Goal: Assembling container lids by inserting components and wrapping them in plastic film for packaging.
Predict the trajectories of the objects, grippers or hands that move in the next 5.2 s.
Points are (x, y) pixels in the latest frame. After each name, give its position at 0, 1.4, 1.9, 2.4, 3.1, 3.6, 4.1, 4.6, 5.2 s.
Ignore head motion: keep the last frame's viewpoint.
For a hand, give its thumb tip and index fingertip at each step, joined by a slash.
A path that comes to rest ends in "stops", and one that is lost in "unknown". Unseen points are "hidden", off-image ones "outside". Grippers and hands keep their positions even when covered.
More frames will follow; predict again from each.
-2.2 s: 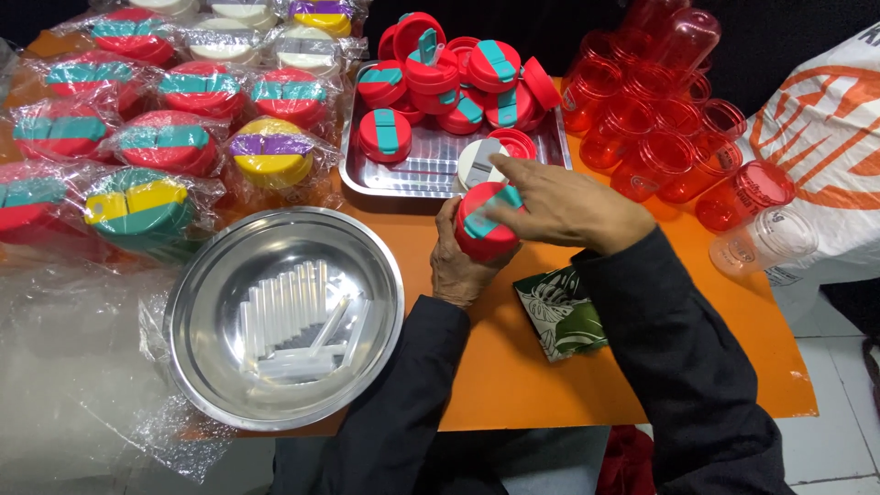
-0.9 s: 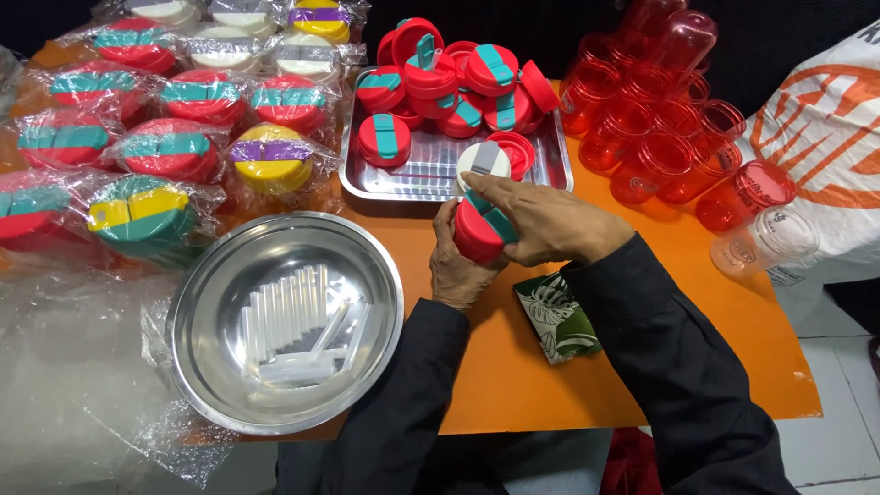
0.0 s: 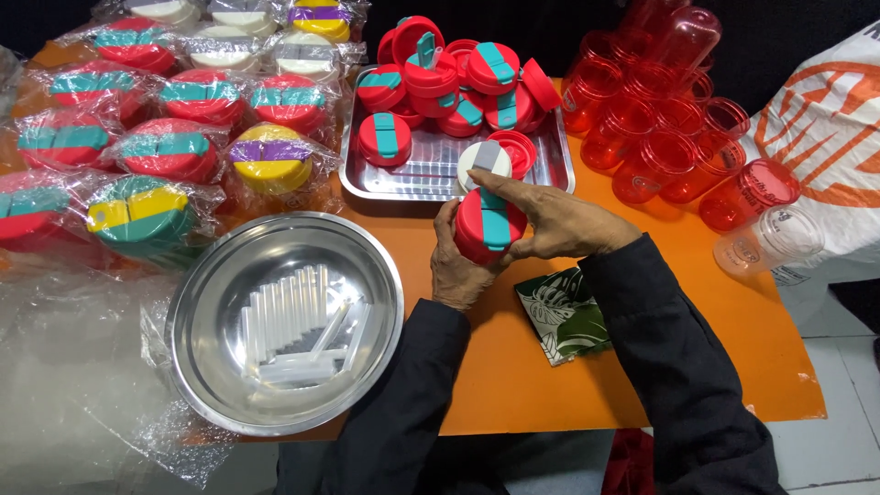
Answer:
red tumbler with red and teal lid: (487, 230) (486, 231) (488, 231) (498, 234) (515, 236) (570, 226) stops
left hand: (521, 252)/(454, 200) (520, 257)/(455, 206) (510, 259)/(461, 206) (514, 264)/(471, 218) (479, 276)/(485, 222) (526, 290)/(527, 237) (508, 310)/(504, 283) (507, 368)/(504, 338) (154, 436)/(156, 419)
right hand: (502, 266)/(470, 169) (487, 264)/(505, 162) (484, 271)/(523, 233) (525, 275)/(550, 253) (479, 265)/(531, 230) (531, 245)/(586, 228) (544, 269)/(591, 251) (571, 281)/(582, 287) (283, 383)/(286, 322)

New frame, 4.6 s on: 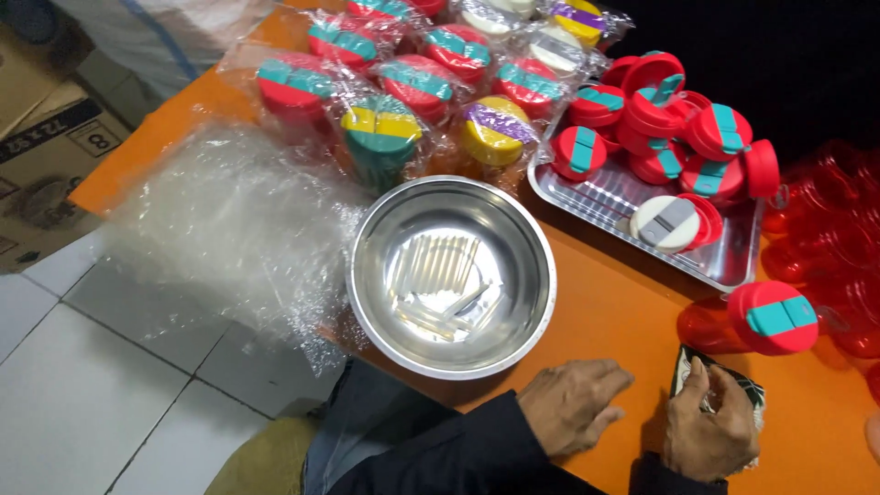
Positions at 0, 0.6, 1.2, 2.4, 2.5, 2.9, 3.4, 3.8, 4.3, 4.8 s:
clear plastic bag: hidden hidden hidden (381, 219) (388, 209) (480, 272) (502, 274) (513, 279) (565, 317) (571, 334)
left hand: (619, 415)/(627, 386) (340, 321)/(346, 308) (299, 264)/(200, 240) (285, 217)/(260, 203) (313, 217)/(288, 200) (396, 225)/(390, 208) (428, 219)/(426, 213) (470, 228)/(451, 223) (548, 272)/(556, 259) (571, 240)/(570, 243)
right hand: (700, 363)/(710, 374) (432, 328)/(459, 277) (293, 296)/(289, 209) (493, 222)/(496, 195) (515, 227)/(509, 208) (586, 240)/(568, 238) (616, 251)/(595, 259) (582, 273)/(617, 251) (559, 276)/(558, 269) (607, 332)/(616, 344)

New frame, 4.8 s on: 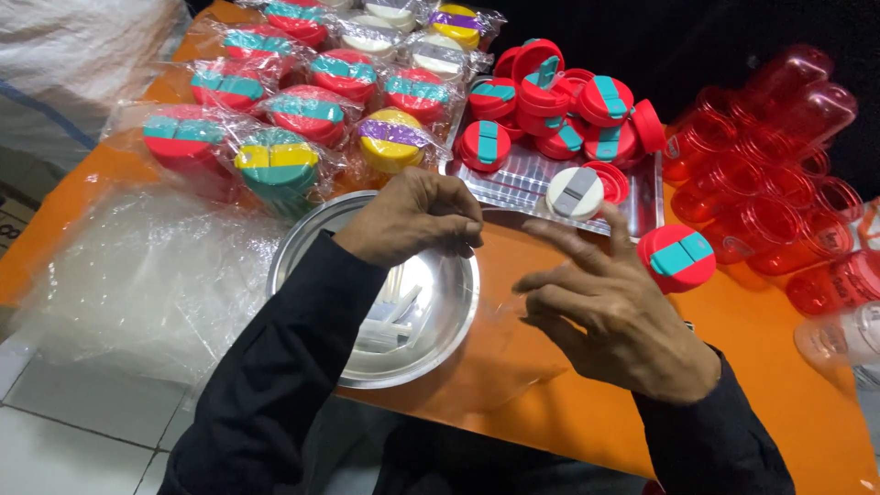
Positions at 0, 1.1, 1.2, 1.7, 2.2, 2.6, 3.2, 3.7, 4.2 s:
red tumbler with red and teal lid: (672, 260) (672, 260) (672, 260) (672, 260) (656, 264) (690, 250) (671, 184) (620, 221) (610, 226)
clear plastic bag: (495, 313) (515, 332) (506, 338) (513, 347) (555, 335) (546, 321) (554, 318) (570, 313) (589, 286)
left hand: (482, 226)/(482, 229) (522, 304)/(548, 263) (516, 299)/(525, 271) (523, 312)/(517, 312) (555, 301)/(558, 295) (554, 266)/(553, 265) (583, 277)/(569, 262) (617, 276)/(571, 181) (634, 288)/(551, 170)
right hand: (523, 304)/(533, 313) (547, 285)/(561, 296) (546, 299)/(552, 293) (633, 246)/(634, 214) (639, 285)/(677, 221) (666, 257)/(729, 213) (635, 190)/(723, 130) (603, 215)/(644, 175) (569, 234)/(644, 189)

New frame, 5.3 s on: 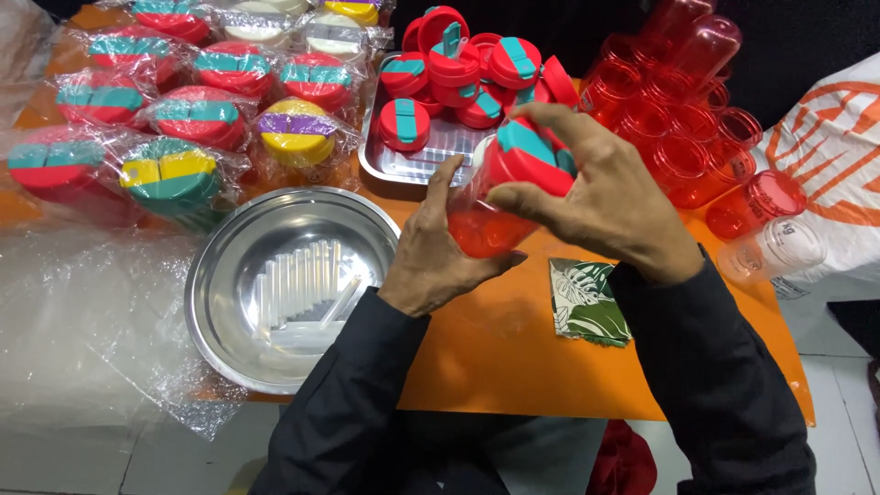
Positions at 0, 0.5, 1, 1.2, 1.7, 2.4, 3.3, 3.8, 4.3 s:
red tumbler with red and teal lid: (509, 186) (510, 227) (512, 254) (510, 260) (498, 264) (498, 264) (476, 264) (487, 253) (492, 251)
clear plastic bag: (495, 227) (511, 235) (511, 249) (510, 248) (503, 241) (494, 249) stops
left hand: (524, 259)/(462, 155) (538, 267)/(474, 168) (544, 289)/(468, 199) (537, 293)/(468, 208) (549, 322)/(447, 204) (466, 233)/(470, 237) (490, 267)/(465, 211) (438, 259)/(435, 260) (449, 238)/(439, 239)
right hand: (496, 196)/(514, 109) (522, 172)/(503, 178) (514, 194)/(512, 198) (521, 188)/(509, 182) (516, 185)/(506, 175) (507, 225)/(497, 233) (481, 291)/(489, 234) (498, 281)/(495, 211) (496, 281)/(499, 210)

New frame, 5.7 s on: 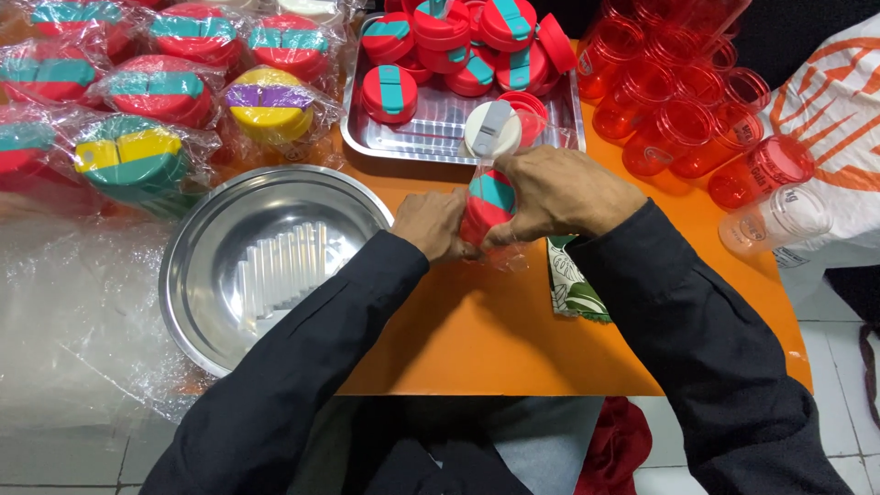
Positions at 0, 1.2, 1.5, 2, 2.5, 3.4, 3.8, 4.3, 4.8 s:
red tumbler with red and teal lid: (490, 209) (490, 220) (510, 220) (510, 220) (510, 220) (510, 220) (505, 230) stops
clear plastic bag: (495, 209) (494, 210) (505, 213) (526, 216) (516, 204) (528, 193) (518, 204) (514, 205) (513, 189)
left hand: (474, 253)/(460, 212) (464, 258)/(465, 218) (472, 277)/(460, 184) (487, 257)/(521, 202) (485, 214)/(475, 193) (495, 178)/(492, 139) (518, 206)/(491, 123) (511, 272)/(499, 171) (505, 271)/(503, 187)
right hand: (488, 243)/(505, 185) (495, 265)/(491, 180) (496, 184)/(491, 175) (579, 249)/(552, 182) (609, 196)/(593, 196) (621, 185)/(655, 89) (509, 282)/(550, 169) (480, 277)/(530, 184) (490, 263)/(499, 239)

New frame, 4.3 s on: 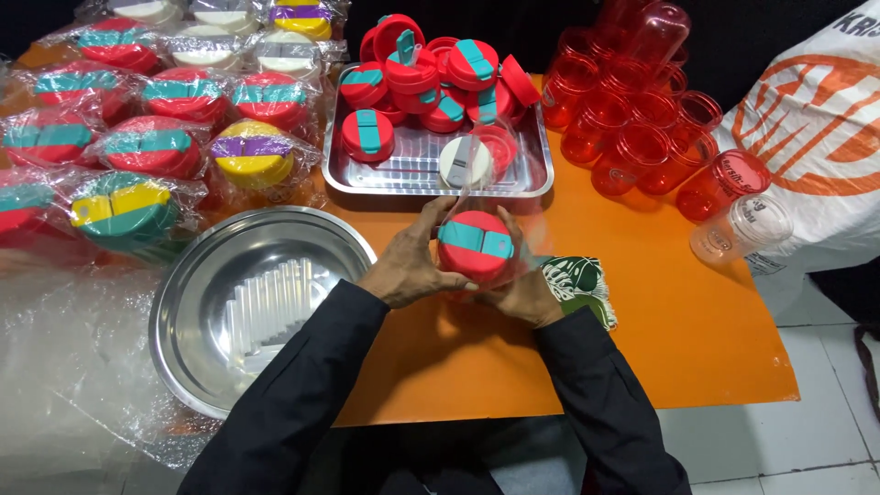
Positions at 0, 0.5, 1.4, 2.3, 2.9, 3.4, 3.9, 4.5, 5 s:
left hand: (480, 291)/(462, 196) (475, 290)/(468, 210) (469, 285)/(466, 208) (468, 286)/(468, 209) (468, 287)/(470, 207) (467, 288)/(469, 204) (461, 294)/(469, 207) (467, 271)/(474, 206) (462, 266)/(466, 207)
right hand: (457, 298)/(497, 206) (467, 284)/(474, 261) (464, 280)/(482, 266) (470, 283)/(483, 265) (467, 279)/(477, 267) (466, 280)/(477, 271) (473, 281)/(484, 273) (472, 276)/(488, 273) (504, 287)/(515, 243)

